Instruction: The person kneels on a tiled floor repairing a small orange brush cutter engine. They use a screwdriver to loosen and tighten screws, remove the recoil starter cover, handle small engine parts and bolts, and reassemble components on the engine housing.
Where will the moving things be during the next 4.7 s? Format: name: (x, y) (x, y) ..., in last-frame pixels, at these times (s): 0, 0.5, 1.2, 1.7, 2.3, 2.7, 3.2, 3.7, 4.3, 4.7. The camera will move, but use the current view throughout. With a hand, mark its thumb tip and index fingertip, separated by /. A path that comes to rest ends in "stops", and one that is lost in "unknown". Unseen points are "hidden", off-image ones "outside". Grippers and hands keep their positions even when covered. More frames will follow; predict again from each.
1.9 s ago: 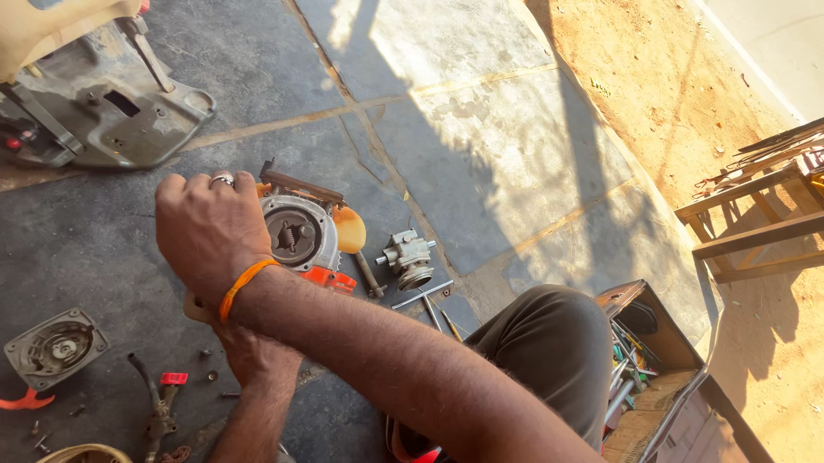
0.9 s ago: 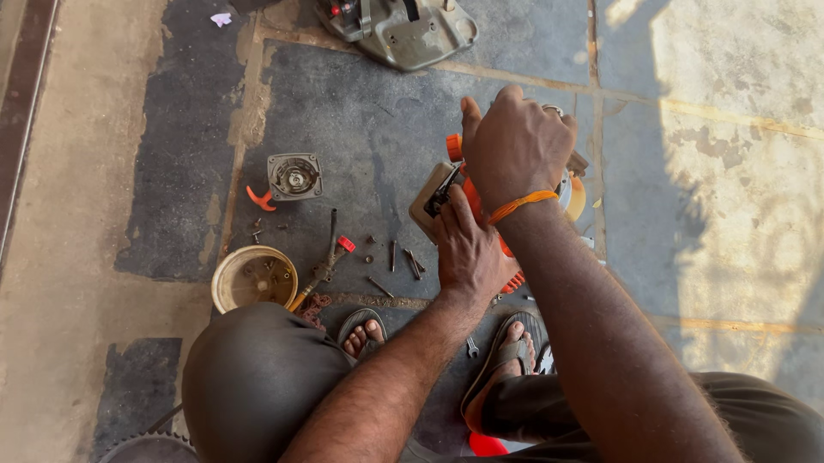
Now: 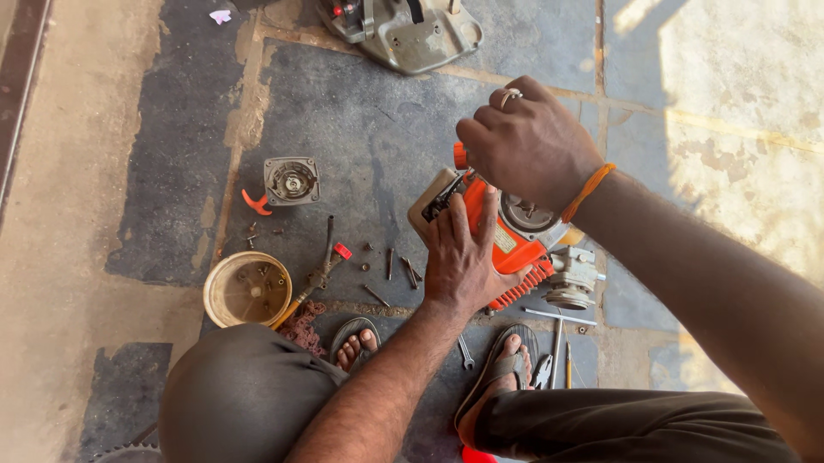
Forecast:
teal T-handle screwdriver: hidden (477, 169) (478, 139) (471, 141) (466, 157) (484, 159) (485, 167) (488, 160) (472, 163) (481, 160)
left hand: (528, 273)/(487, 189) (531, 271)/(483, 188) (496, 243)/(460, 171) (480, 204)/(436, 138) (518, 267)/(445, 179) (512, 268)/(443, 177) (509, 272)/(444, 176) (457, 251)/(419, 167) (455, 253)/(419, 176) (454, 253)/(419, 178)
right hand: (469, 151)/(487, 141) (445, 188)/(473, 129) (448, 148)/(508, 126) (455, 161)/(478, 130) (468, 168)/(446, 141) (461, 190)/(465, 154) (465, 182)/(487, 150) (474, 180)/(503, 145) (479, 173)/(484, 151) (447, 179)/(483, 164)

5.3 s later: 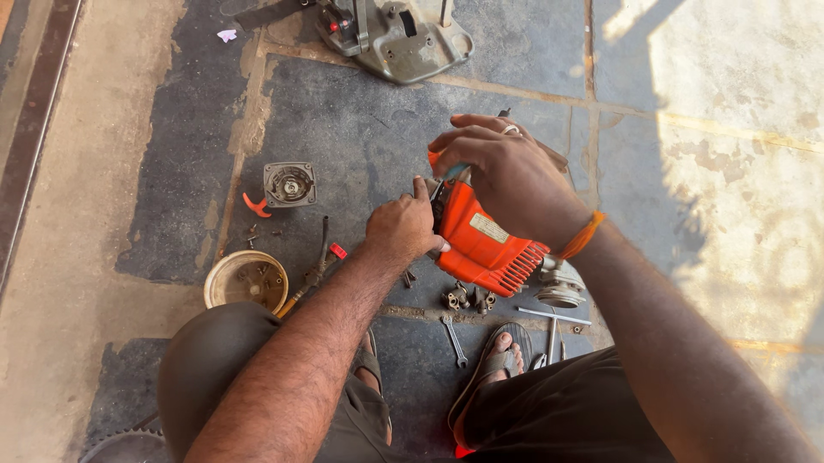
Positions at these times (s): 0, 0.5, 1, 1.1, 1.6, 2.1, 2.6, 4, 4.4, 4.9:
teal T-handle screwdriver: (455, 174) (465, 156) (458, 154) (459, 156) (460, 160) (431, 151) (444, 175) (448, 170) (472, 167) (465, 174)
left hand: (448, 250)/(413, 179) (445, 249)/(414, 175) (449, 220)/(438, 172) (449, 220)/(438, 173) (449, 223)/(431, 196) (422, 189)/(432, 173) (444, 195)/(437, 180) (434, 198)/(436, 186) (444, 199)/(440, 185) (435, 208)/(440, 187)
right hand: (474, 166)/(440, 172) (444, 167)/(490, 132) (461, 175)/(454, 125) (463, 172)/(445, 138) (450, 156)/(487, 128) (449, 183)/(431, 150) (453, 184)/(446, 161) (471, 182)/(444, 155) (425, 206)/(455, 175) (467, 203)/(471, 139)

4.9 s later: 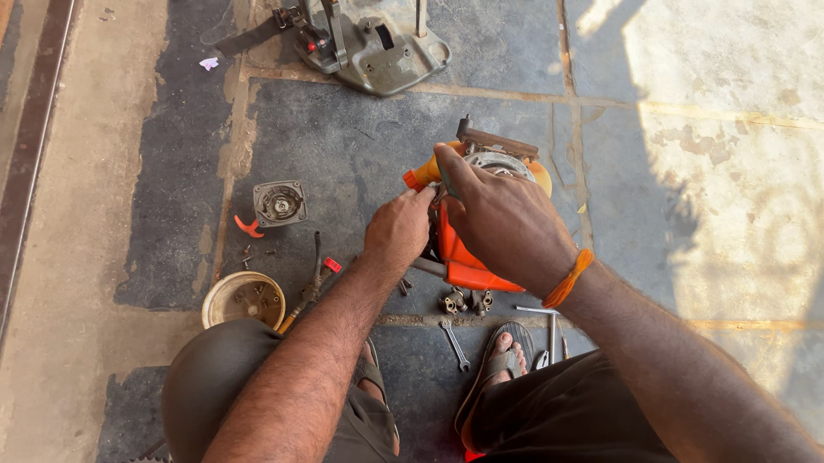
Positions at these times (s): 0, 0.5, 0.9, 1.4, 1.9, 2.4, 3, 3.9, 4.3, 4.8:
teal T-handle screwdriver: (447, 180) (453, 188) (459, 194) (461, 183) (432, 188) (456, 179) (439, 194) (457, 185) (459, 182) (450, 188)
right hand: (451, 208)/(449, 145) (452, 202)/(424, 177) (419, 199)/(484, 146) (432, 196)/(485, 193) (455, 194)/(437, 173) (446, 211)/(457, 145) (467, 191)/(437, 179) (473, 212)/(449, 160) (459, 200)/(439, 197) (458, 214)/(438, 173)

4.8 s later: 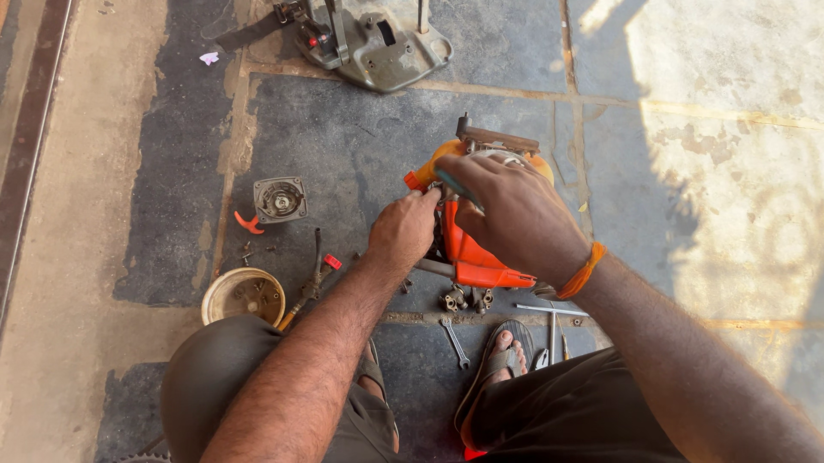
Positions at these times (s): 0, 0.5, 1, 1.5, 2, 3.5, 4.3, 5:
teal T-handle screwdriver: (452, 185) (459, 189) (470, 187) (462, 186) (445, 194) (458, 187) stops
right hand: (460, 211)/(440, 170) (446, 200)/(481, 145) (440, 206)/(494, 157) (452, 212)/(475, 183) (442, 218)/(449, 182) (456, 185)/(453, 150) (443, 206)/(483, 149) (450, 193)/(478, 141)

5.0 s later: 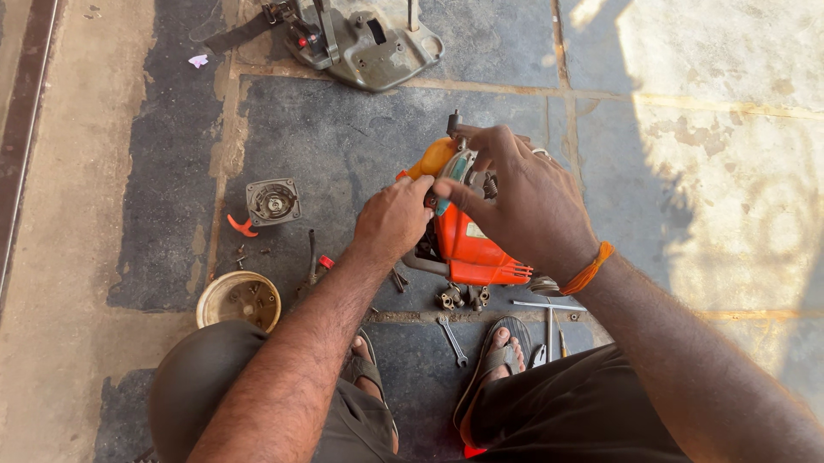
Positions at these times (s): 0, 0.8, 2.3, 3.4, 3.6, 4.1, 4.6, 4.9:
teal T-handle screwdriver: (451, 186) (448, 180) (432, 194) (447, 191) (437, 205) (437, 190) (505, 142) (530, 124)
small dark screw: hidden hidden hidden hidden hidden hidden (454, 186) (466, 159)
left hand: (430, 212)/(425, 183) (428, 203)/(425, 197) (431, 206)/(425, 187) (428, 204)/(423, 193) (424, 199)/(419, 189) (429, 205)/(422, 190) (456, 197)/(451, 190) (471, 167)/(464, 170)
right hand: (442, 192)/(469, 138) (438, 206)/(459, 157) (458, 199)/(427, 177) (443, 205)/(436, 173) (453, 202)/(425, 189) (441, 210)/(423, 164) (513, 112)/(514, 97) (565, 82)/(553, 84)

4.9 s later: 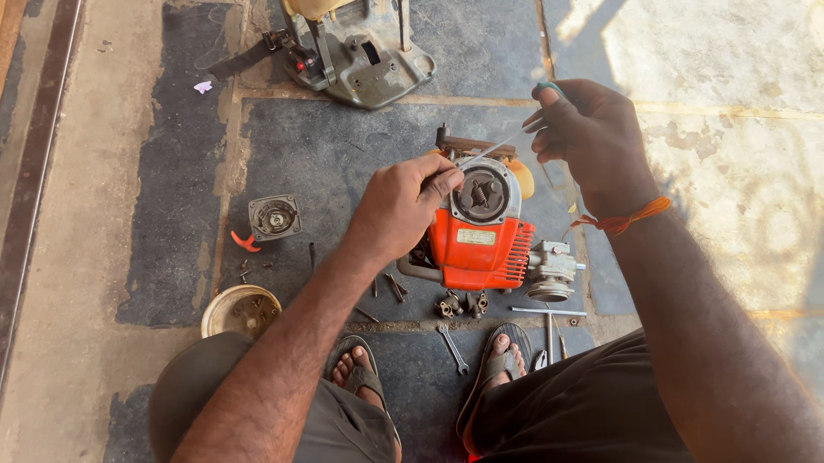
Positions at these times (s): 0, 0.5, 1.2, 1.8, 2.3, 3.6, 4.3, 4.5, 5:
teal T-handle screwdriver: (515, 134) (571, 107) (610, 128) (613, 129) (618, 157) (550, 179) (562, 196) (556, 199) (564, 206)
small dark screw: (456, 168) (369, 201) hidden hidden hidden hidden hidden hidden hidden
left hand: (460, 176)/(455, 179) (381, 203)/(376, 206) (330, 327)/(322, 326) (303, 267)/(300, 270) (286, 280)/(278, 268) (461, 234)/(453, 194) (499, 260)/(441, 171) (504, 262)/(446, 173) (505, 263)/(452, 176)
right hand: (545, 93)/(535, 96) (609, 68)/(597, 67) (644, 90)/(628, 88) (606, 83)/(599, 91) (591, 93)/(591, 97) (541, 169)/(553, 150) (569, 182)/(583, 170) (562, 182)/(578, 169) (567, 193)/(587, 181)

